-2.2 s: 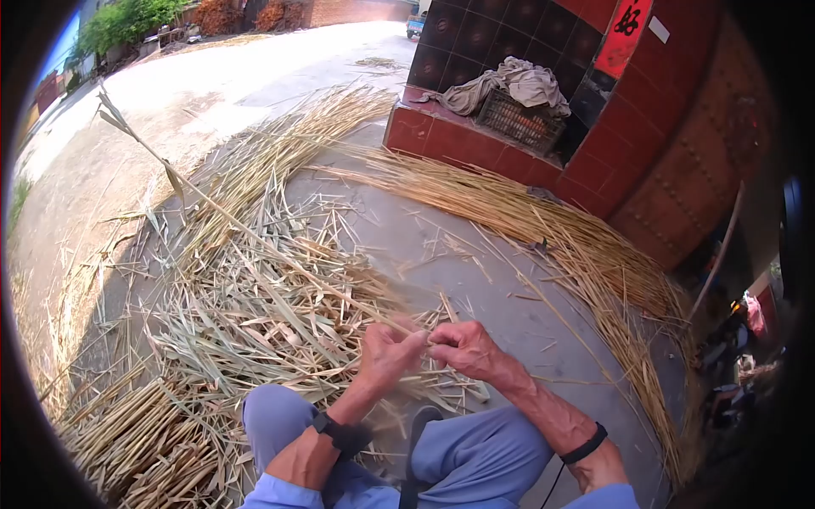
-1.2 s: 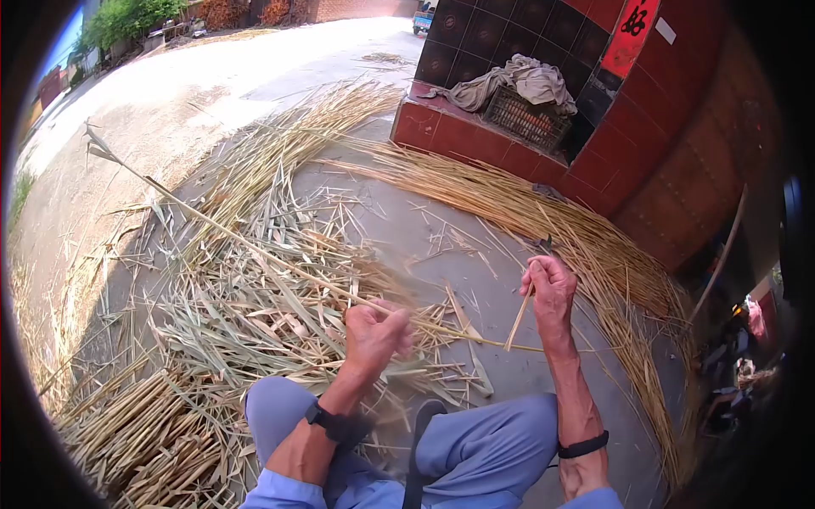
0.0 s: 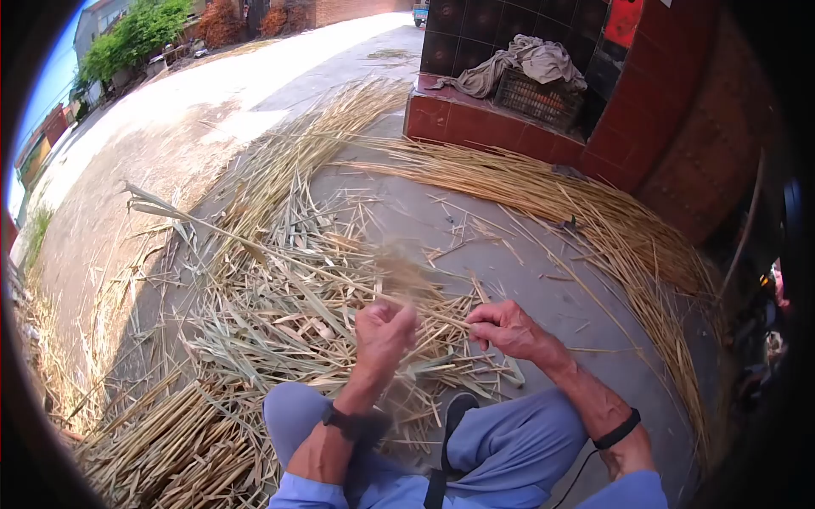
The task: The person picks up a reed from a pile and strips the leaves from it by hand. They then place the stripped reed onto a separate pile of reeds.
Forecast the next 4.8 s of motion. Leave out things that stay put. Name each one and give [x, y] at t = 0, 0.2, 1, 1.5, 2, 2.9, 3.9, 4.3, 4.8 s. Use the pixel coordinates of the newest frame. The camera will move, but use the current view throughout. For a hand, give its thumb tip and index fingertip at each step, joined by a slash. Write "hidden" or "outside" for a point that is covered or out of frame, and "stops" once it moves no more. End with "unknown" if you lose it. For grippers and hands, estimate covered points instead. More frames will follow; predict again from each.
long reed stalk: [388, 302] [406, 306] [445, 324] [473, 320] [465, 320] [463, 324] [452, 326] [455, 329] [449, 331]
left hand: [412, 306]/[414, 316] [422, 311]/[424, 319] [432, 312]/[430, 323] [459, 317]/[459, 329] [450, 315]/[454, 330] [445, 324]/[446, 334] [437, 320]/[439, 326] [452, 322]/[450, 328] [432, 314]/[429, 327]
right hand: [474, 332]/[466, 331] [459, 331]/[455, 321] [450, 328]/[453, 325] [457, 326]/[465, 322] [454, 327]/[460, 322] [456, 334]/[460, 326] [455, 335]/[463, 329] [448, 330]/[458, 324] [458, 336]/[468, 329]

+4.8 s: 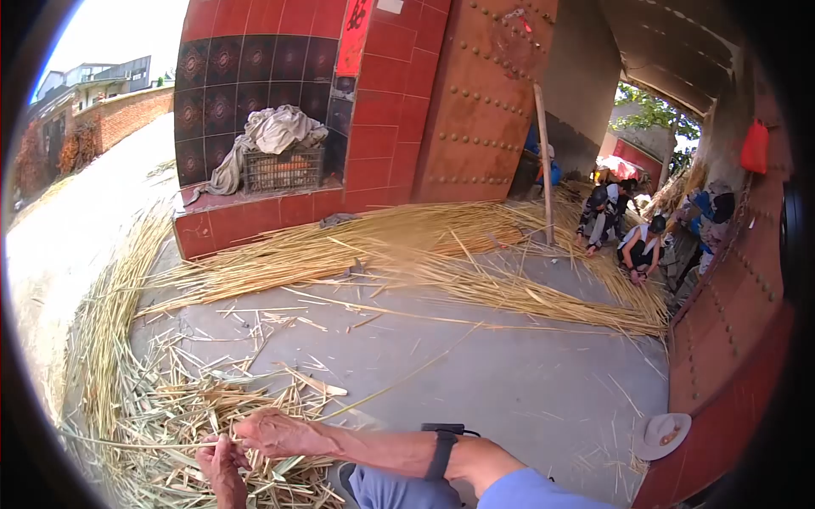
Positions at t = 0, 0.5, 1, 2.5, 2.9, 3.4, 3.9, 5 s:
long reed stalk: [242, 442] [230, 448] [228, 449] [240, 447] [230, 453] [234, 456] [228, 456] [242, 456]
left hand: [222, 435]/[228, 444] [223, 443]/[230, 451] [220, 444]/[226, 450] [223, 447]/[225, 452] [220, 451]/[221, 456] [226, 455]/[229, 458] [211, 453]/[218, 459] [212, 458]/[216, 460]
right hand: [250, 442]/[255, 434] [252, 450]/[255, 444] [255, 450]/[258, 446] [241, 453]/[245, 449] [248, 357]/[249, 362] [251, 451]/[251, 447] [245, 459]/[241, 454] [232, 433]/[238, 439]

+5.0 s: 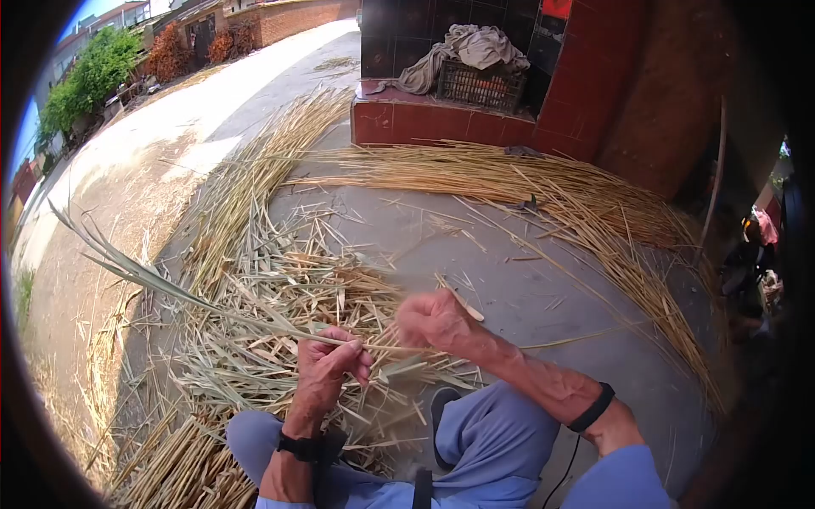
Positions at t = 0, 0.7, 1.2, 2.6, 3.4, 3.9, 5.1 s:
long reed stalk: [395, 349] [378, 352] [360, 354] [400, 363] [395, 366] [386, 372] [393, 355]
left hand: [356, 341]/[357, 345] [355, 344]/[358, 349] [315, 337]/[323, 347] [355, 358]/[360, 372] [339, 358]/[343, 366] [335, 359]/[334, 363] [323, 352]/[328, 358]
right hand: [402, 320]/[404, 329] [388, 357]/[386, 352] [383, 366]/[378, 359] [400, 367]/[407, 367] [386, 372]/[389, 380] [397, 308]/[395, 320] [369, 355]/[368, 353]

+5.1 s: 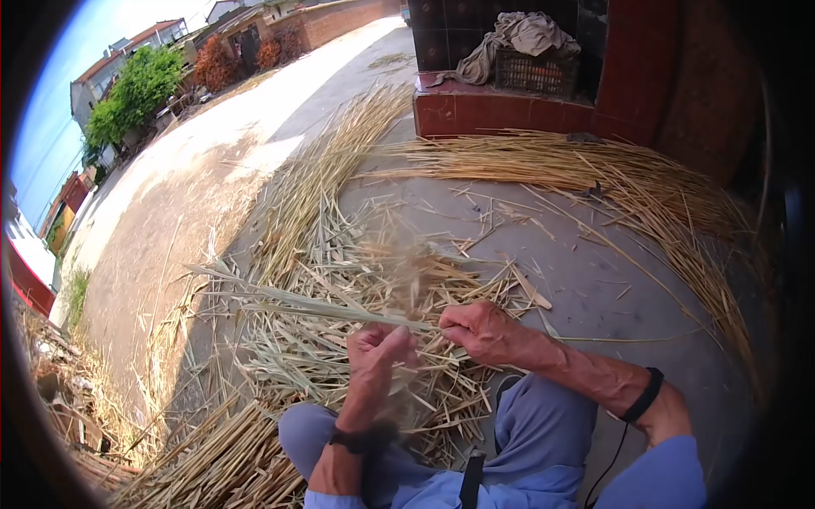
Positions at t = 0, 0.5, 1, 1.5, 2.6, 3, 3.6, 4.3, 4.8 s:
long reed stalk: [471, 332] [473, 340] [462, 347] [461, 318] [575, 341] [590, 356] [514, 374] [411, 340] [279, 241]
left hand: [403, 329]/[408, 336] [417, 333]/[419, 339] [417, 331]/[419, 336] [373, 318]/[387, 333] [367, 338]/[347, 337] [374, 393]/[367, 384] [403, 377]/[430, 372] [134, 411]/[141, 407] [129, 491]/[140, 501]
right hand: [448, 332]/[447, 330] [446, 342]/[447, 336] [458, 314]/[463, 313] [472, 321]/[469, 321] [475, 324]/[468, 309] [462, 367]/[449, 341] [572, 399]/[570, 353] [602, 274]/[595, 271] [310, 215]/[303, 215]

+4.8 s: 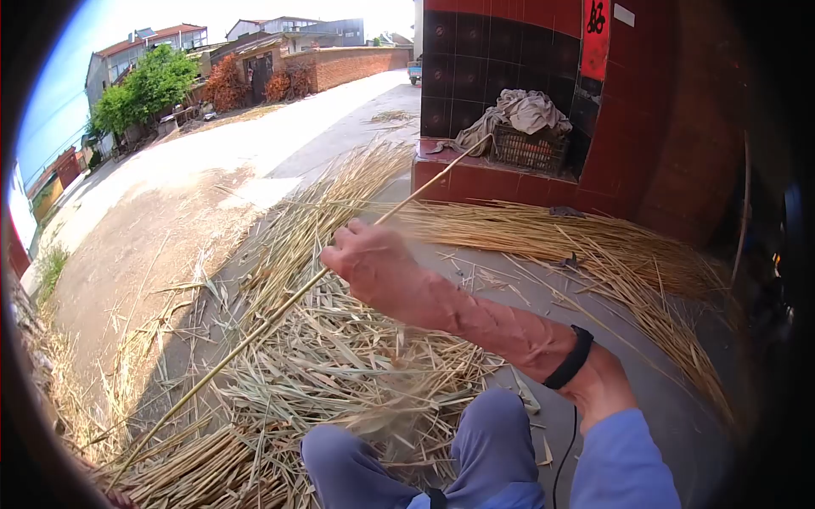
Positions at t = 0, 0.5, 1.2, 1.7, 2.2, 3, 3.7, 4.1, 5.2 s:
long pale green reed leaf: hidden hidden hidden hidden [247, 471] [256, 476] [260, 443] hidden hidden

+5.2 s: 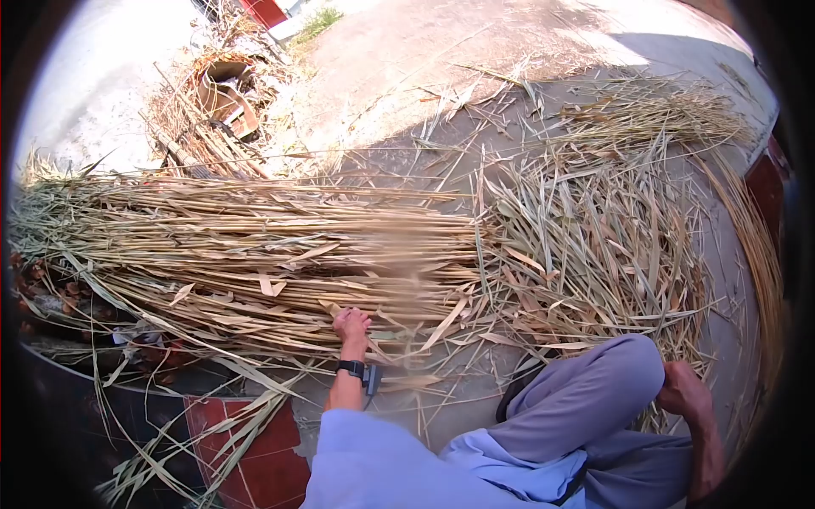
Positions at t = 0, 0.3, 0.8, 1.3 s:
left hand: [354, 308]/[353, 306] [341, 287]/[345, 285] [363, 257]/[364, 258] [363, 259]/[366, 266]

